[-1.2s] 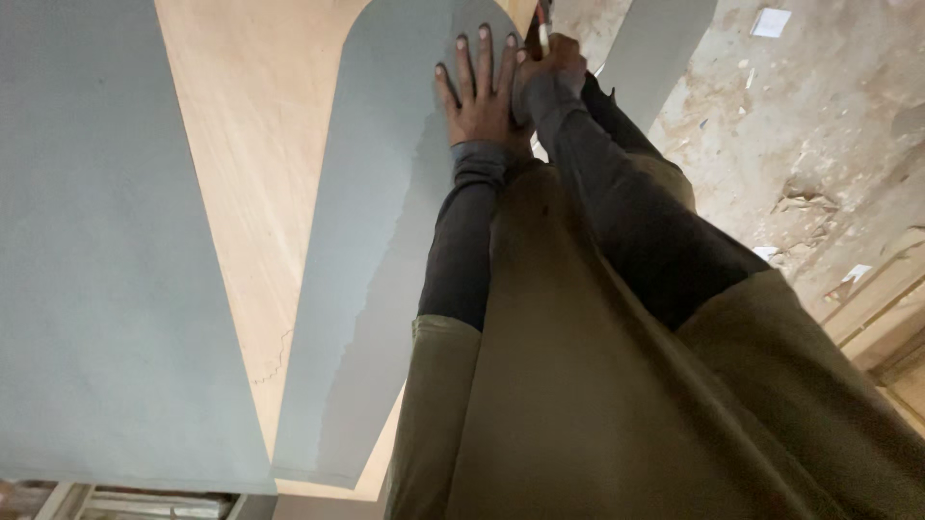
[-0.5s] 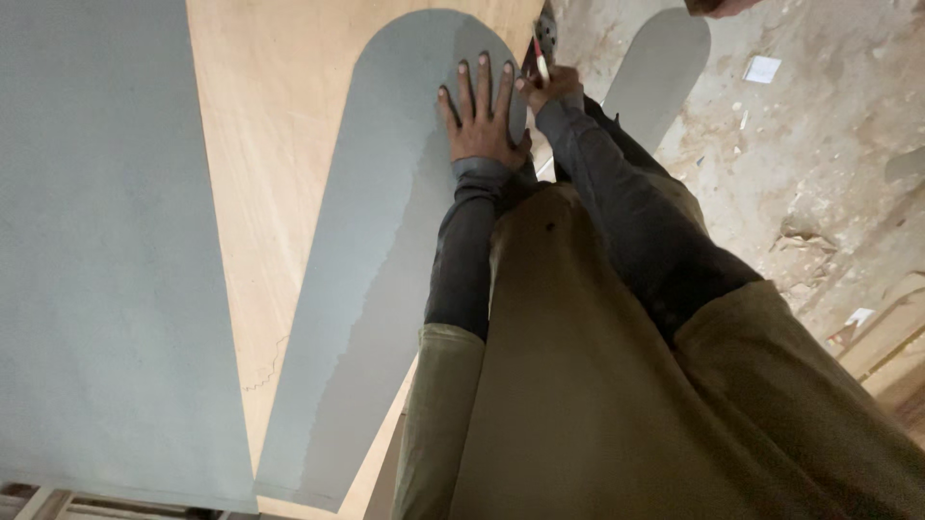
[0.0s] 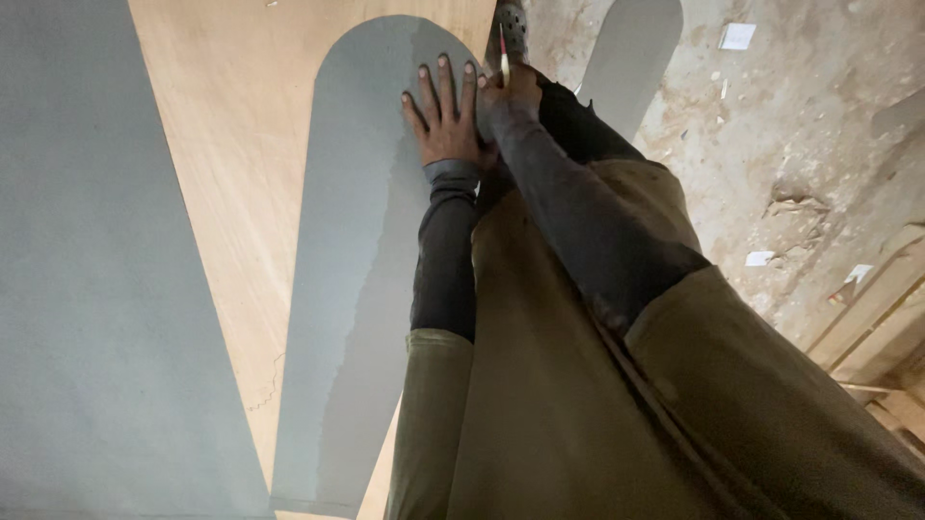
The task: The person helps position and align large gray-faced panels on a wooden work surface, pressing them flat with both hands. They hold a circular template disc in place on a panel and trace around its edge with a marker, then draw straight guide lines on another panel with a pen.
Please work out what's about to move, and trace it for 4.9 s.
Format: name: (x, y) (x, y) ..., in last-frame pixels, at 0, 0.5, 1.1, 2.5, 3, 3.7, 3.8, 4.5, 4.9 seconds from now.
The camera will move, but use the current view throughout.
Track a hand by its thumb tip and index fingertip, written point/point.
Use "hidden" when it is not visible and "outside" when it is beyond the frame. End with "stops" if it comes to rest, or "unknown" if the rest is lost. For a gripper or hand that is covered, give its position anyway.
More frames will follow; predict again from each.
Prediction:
red and white cutter: (504, 61) (504, 54) (476, 71) (484, 69) (489, 76) (500, 91) (501, 95) (474, 39) (496, 88)
left hand: (505, 105)/(472, 17) (497, 103)/(427, 23) (470, 60)/(426, 3) (477, 82)/(447, 21) (481, 70)/(446, 16) (472, 71)/(451, 17) (481, 74)/(450, 22) (468, 64)/(428, 8) (467, 69)/(439, 27)
right hand: (467, 51)/(485, 57) (473, 49)/(491, 36) (462, 75)/(460, 25) (464, 71)/(472, 40) (474, 81)/(482, 40) (493, 108)/(517, 75) (495, 110)/(517, 73) (447, 42)/outside (466, 68)/(481, 44)

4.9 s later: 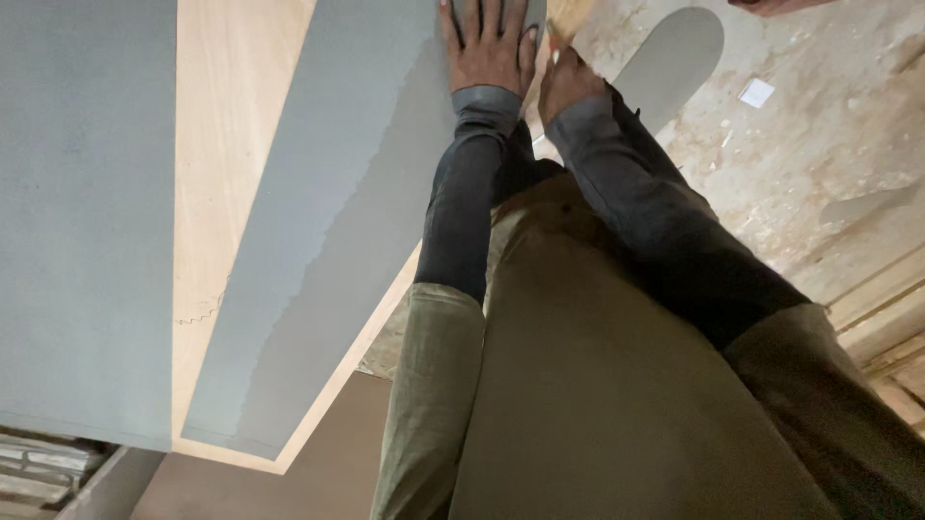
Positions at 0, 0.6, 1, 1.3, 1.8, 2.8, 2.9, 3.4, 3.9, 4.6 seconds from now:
long gray panel with rounded end: (340, 188) (354, 177) (368, 199) (363, 191) (294, 69) stops
red and white cutter: (555, 48) outside outside outside hidden hidden hidden hidden hidden hidden
black marker pen: hidden hidden hidden hidden hidden hidden hidden outside (303, 460) (339, 357)
left hand: (534, 16)/outside (446, 160)/(352, 164) (457, 163)/(375, 179) (482, 166)/(403, 175) (494, 316)/(495, 313) (350, 475)/(349, 488) (295, 519)/outside outside (280, 501)/(273, 500) (324, 418)/(317, 406)
right hand: (535, 14)/outside outside outside outside (419, 114)/(426, 85) (283, 460)/(273, 460) (280, 456)/(272, 453) (301, 425)/(299, 415) (302, 477)/(292, 465) (322, 384)/(317, 365)

